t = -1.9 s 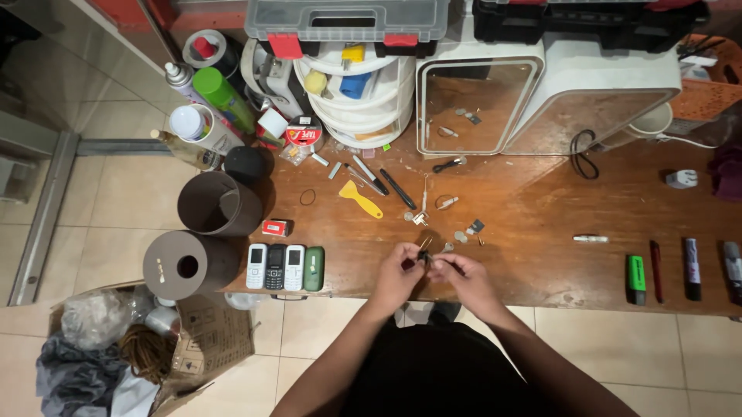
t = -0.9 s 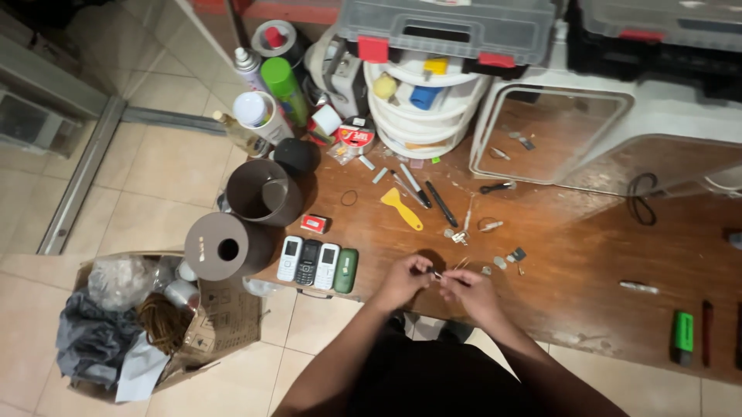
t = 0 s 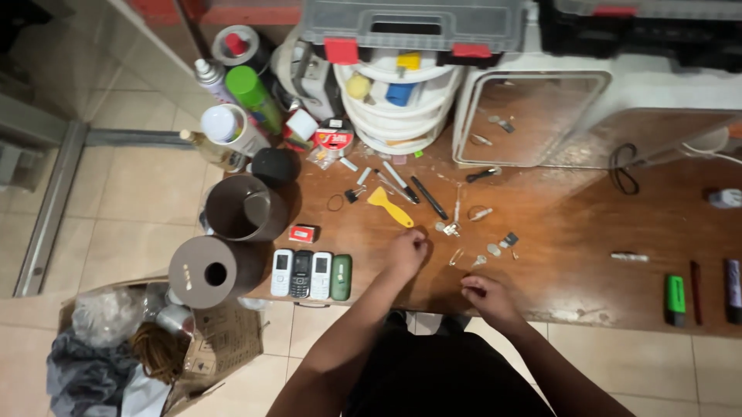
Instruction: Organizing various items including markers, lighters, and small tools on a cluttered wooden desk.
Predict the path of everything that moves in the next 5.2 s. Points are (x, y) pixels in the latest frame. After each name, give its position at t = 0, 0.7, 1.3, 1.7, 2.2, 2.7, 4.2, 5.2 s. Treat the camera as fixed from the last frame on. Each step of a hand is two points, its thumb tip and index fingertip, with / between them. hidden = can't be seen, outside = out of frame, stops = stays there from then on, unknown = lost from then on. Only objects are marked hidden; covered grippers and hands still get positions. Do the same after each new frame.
shiny metal clip: (451, 231) (449, 226) (474, 235) (578, 261) (741, 173) hidden hidden hidden
silver coin: (439, 226) (439, 237) (439, 246) (482, 247) (541, 248) (607, 248) (471, 276) (453, 275)
left hand: (425, 242)/(422, 239) (432, 225)/(429, 222) (432, 244)/(438, 246) (537, 254)/(543, 263) (586, 255)/(595, 253) (609, 248)/(610, 239) (464, 266)/(479, 268) (452, 273)/(454, 269)
right hand: (464, 292)/(462, 284) (453, 229)/(458, 222) (484, 242)/(485, 240) (594, 270)/(588, 269) outside (645, 224)/(642, 219) (503, 252)/(508, 248) (460, 275)/(455, 272)

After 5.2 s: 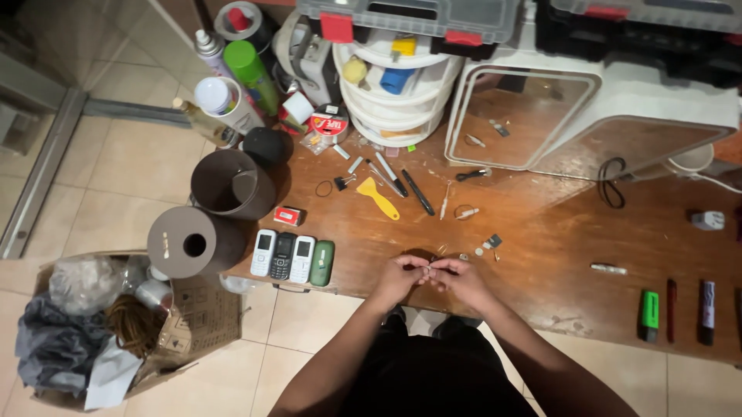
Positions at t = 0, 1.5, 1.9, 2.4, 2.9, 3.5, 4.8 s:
silver coin: (427, 271) hidden hidden (496, 216) stops
tiny clear plastic bag: (464, 257) (464, 257) (473, 257) (485, 257) (497, 257) (472, 288) (424, 218)
left hand: (425, 269)/(428, 265) (450, 283)/(450, 274) (471, 270)/(470, 252) (483, 251)/(481, 245) (489, 248)/(490, 247) (477, 288)/(480, 288) (361, 147)/(361, 143)
right hand: (433, 271)/(429, 269) (494, 188)/(492, 173) (488, 197)/(496, 199) (513, 235)/(509, 234) (514, 260)/(509, 259) (483, 285)/(477, 282) (424, 216)/(418, 213)

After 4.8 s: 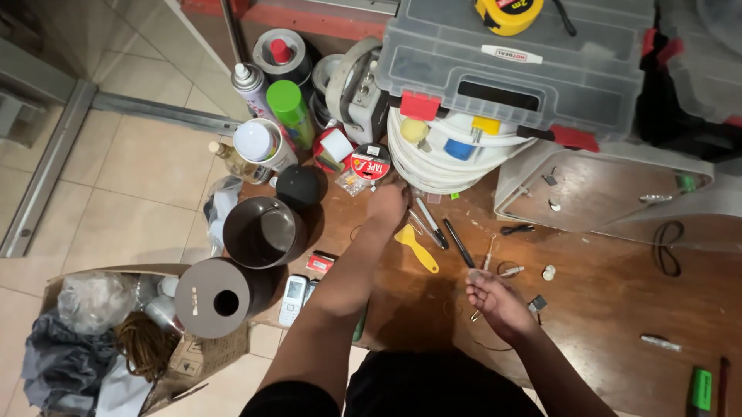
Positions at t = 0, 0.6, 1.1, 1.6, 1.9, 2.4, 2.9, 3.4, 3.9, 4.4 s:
tiny clear plastic bag: (474, 275) (448, 289) hidden hidden hidden hidden (462, 288) (450, 295) (446, 300) (448, 293)
left hand: (404, 193)/(404, 188) (399, 188)/(396, 189) (394, 184)/(395, 182) (390, 197)/(391, 189) (393, 188)/(392, 189) (406, 189)/(400, 185) (410, 250)/(405, 245) (443, 293)/(445, 291) (414, 277)/(418, 278) (425, 300)/(430, 301)
right hand: (480, 279)/(471, 273) (459, 292)/(456, 284) (451, 298)/(448, 287) (451, 295)/(454, 290) (467, 304)/(473, 300) (494, 312)/(493, 307) (465, 289)/(462, 283) (457, 294)/(453, 289) (458, 303)/(455, 297) (469, 292)/(465, 290)

